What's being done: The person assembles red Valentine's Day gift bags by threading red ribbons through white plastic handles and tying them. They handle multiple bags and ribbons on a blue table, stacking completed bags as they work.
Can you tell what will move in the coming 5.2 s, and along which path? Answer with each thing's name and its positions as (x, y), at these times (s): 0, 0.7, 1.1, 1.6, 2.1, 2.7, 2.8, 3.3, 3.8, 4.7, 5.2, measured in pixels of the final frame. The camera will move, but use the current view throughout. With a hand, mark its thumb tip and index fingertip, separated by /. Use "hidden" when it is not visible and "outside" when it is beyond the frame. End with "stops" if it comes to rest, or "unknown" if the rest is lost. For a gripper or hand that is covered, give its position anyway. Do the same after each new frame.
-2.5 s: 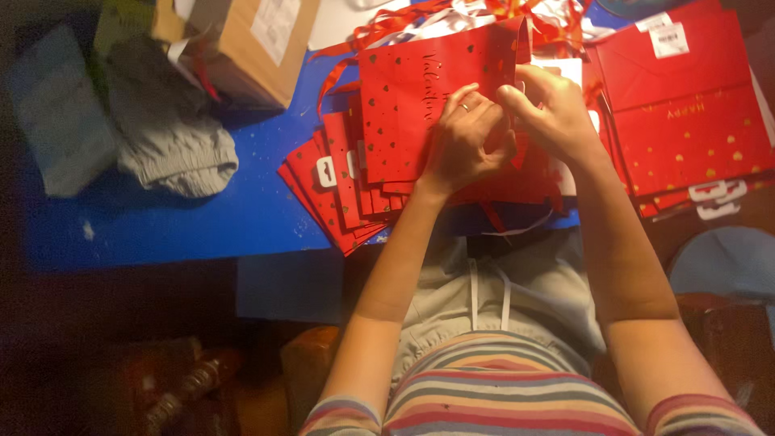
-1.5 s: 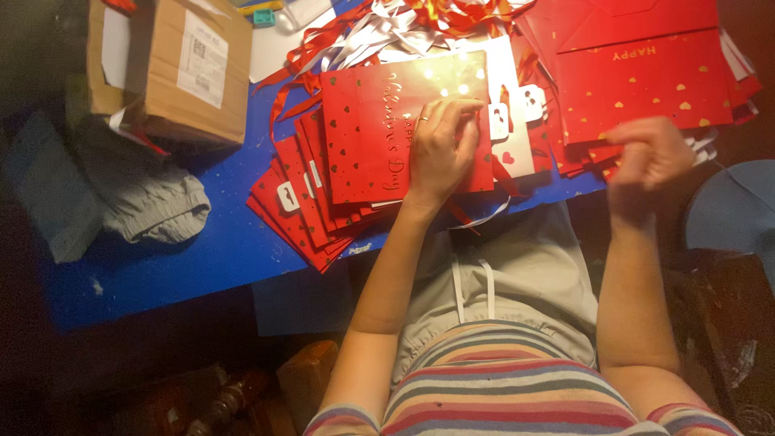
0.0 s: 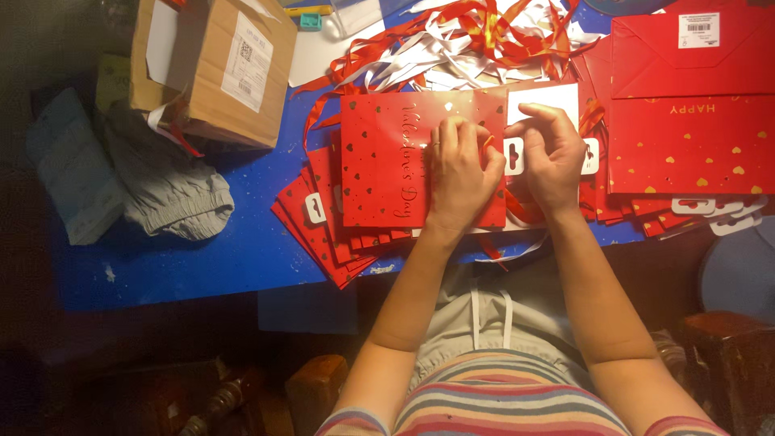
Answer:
red satin ribbon: (488, 142) (472, 127) (472, 129) (467, 138) (472, 136) (465, 135) (465, 129) (465, 125) (474, 130) stops
left hand: (492, 148)/(482, 135) (478, 127)/(469, 121) (482, 129)/(472, 122) (480, 120)/(471, 115) (488, 122)/(481, 105) (478, 122)/(470, 115) (473, 119)/(468, 111) (469, 112)/(468, 107) (485, 120)/(481, 114) (474, 117)/(470, 113) (477, 119)/(475, 112)
right hand: (529, 129)/(523, 110) (492, 120)/(495, 97) (490, 117)/(492, 110) (490, 117)/(489, 107) (494, 115)/(489, 106) (499, 113)/(497, 104) (499, 114)/(494, 107) (499, 118)/(492, 109) (491, 124)/(493, 113) stops

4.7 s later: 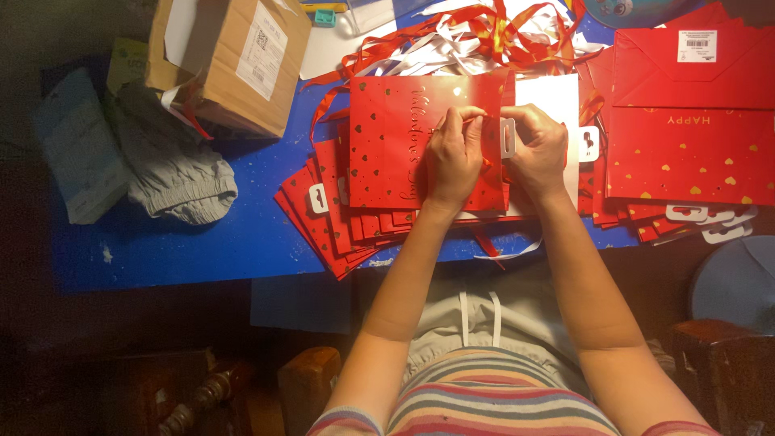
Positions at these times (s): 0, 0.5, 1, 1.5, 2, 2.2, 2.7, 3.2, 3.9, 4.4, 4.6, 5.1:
red satin ribbon: (473, 126) (477, 124) (481, 119) (476, 127) (478, 128) (476, 127) (472, 130) (453, 132) (452, 107) stops
left hand: (480, 115)/(476, 111) (482, 118)/(481, 111) (495, 122)/(488, 97) (487, 119)/(480, 114) (489, 123)/(486, 112) (487, 122)/(484, 113) (484, 122)/(476, 116) (465, 121)/(464, 103) (457, 109)/(453, 113) (462, 116)/(459, 104) (503, 152)/(482, 113) (487, 136)/(472, 137)
right hand: (490, 126)/(497, 115) (491, 126)/(496, 112) (497, 122)/(500, 113) (495, 121)/(500, 113) (494, 122)/(499, 115) (498, 122)/(497, 116) (500, 121)/(497, 116) (494, 129)/(501, 112) (499, 132)/(498, 113) (491, 146)/(492, 116) (500, 149)/(495, 119) (491, 147)/(492, 127)

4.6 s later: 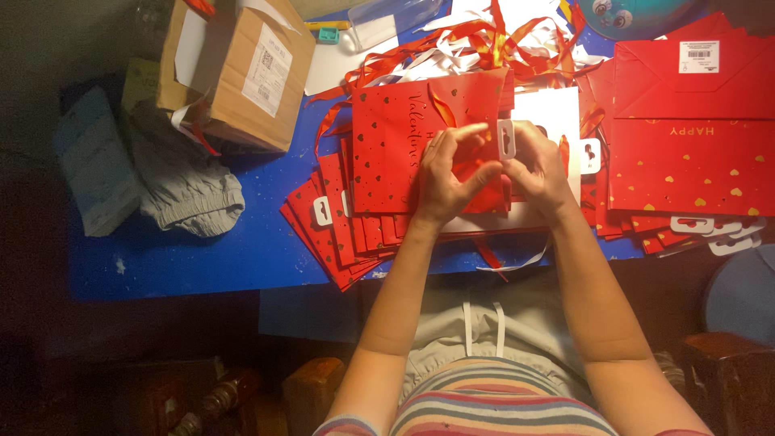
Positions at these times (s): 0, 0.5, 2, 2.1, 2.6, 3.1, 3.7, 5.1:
red Valentine's gift bag: (427, 144) (420, 148) (415, 150) stops
red satin ribbon: (448, 117) (447, 120) (437, 119) (437, 118) (441, 122) (439, 119) (437, 124) (477, 156)
left hand: (503, 166)/(481, 128) (487, 150)/(471, 151) (500, 154)/(482, 130) (493, 156)/(481, 132) (485, 154)/(478, 138) stops
right hand: (500, 162)/(495, 132) (492, 160)/(492, 140) (496, 154)/(495, 128) (492, 159)/(494, 130) (504, 139)/(508, 138) (492, 147)/(497, 144) (486, 157)/(493, 149) (489, 152)/(494, 143)

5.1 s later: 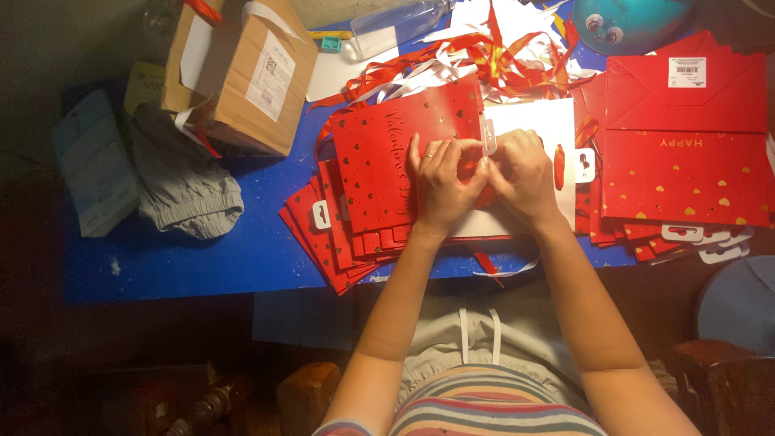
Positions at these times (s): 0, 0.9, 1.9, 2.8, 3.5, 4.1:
red satin ribbon: (475, 162) (472, 164) (476, 166) (471, 167) (445, 150) (476, 174)
left hand: (485, 159)/(478, 148) (488, 160)/(474, 162) (479, 171)/(471, 149) (488, 166)/(477, 147) (422, 141)/(420, 131) (472, 173)/(491, 141)

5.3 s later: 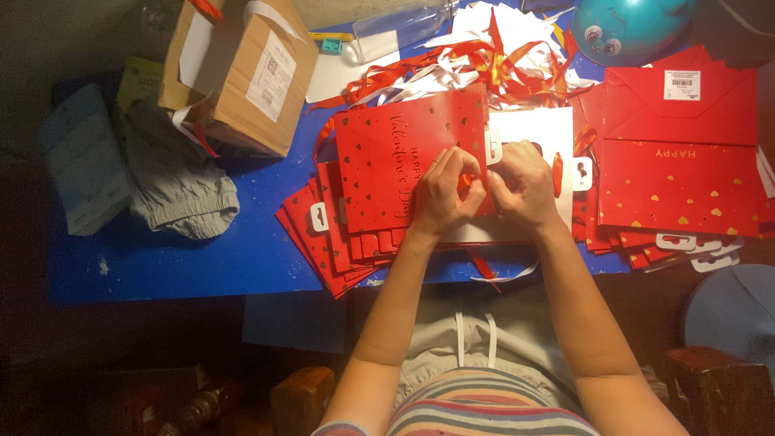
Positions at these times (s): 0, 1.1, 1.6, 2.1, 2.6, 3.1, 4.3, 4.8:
red satin ribbon: (466, 180) (449, 172) (463, 175) (474, 168) (457, 163) (466, 173) (475, 176) (481, 184)
left hand: (478, 176)/(474, 169) (456, 160)/(458, 152) (471, 167)/(466, 164) (477, 172)/(473, 164) (460, 161)/(459, 150) (476, 172)/(476, 164) (469, 174)/(472, 171) (470, 177)/(467, 175)

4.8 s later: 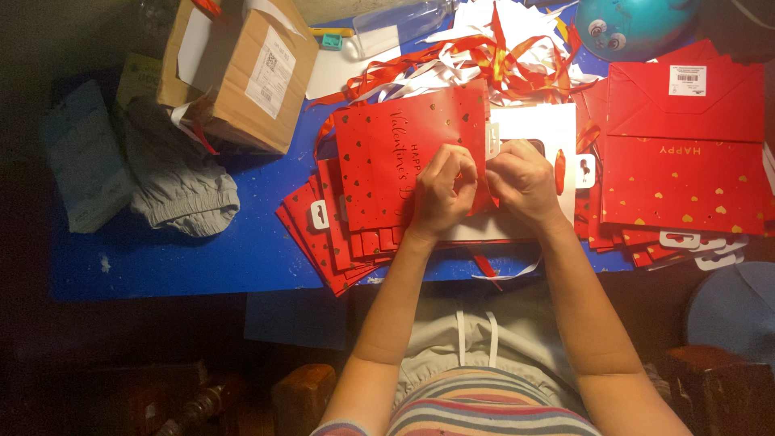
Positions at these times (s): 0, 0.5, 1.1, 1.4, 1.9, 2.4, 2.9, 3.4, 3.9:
red Valentine's gift bag: (414, 157) (417, 158) (418, 158) (418, 158) (418, 155) (418, 163) (411, 165) (440, 125) (452, 188)
red satin ribbon: (482, 182) (485, 175) (505, 158) (529, 153) (593, 69) hidden hidden hidden hidden
left hand: (471, 175)/(468, 172) (482, 172)/(483, 160) (483, 173)/(483, 166) (463, 167)/(466, 162) (424, 111)/(420, 81) (470, 157)/(451, 117) (439, 158)/(426, 126) (522, 227)/(530, 230) (505, 198)/(507, 183)
right hand: (488, 174)/(490, 169) (494, 167)/(506, 131) (532, 146)/(525, 143) (590, 141)/(577, 138) (629, 70)/(612, 51) (491, 146)/(496, 113) (457, 210)/(469, 166) (510, 180)/(504, 157) (537, 184)/(517, 154)

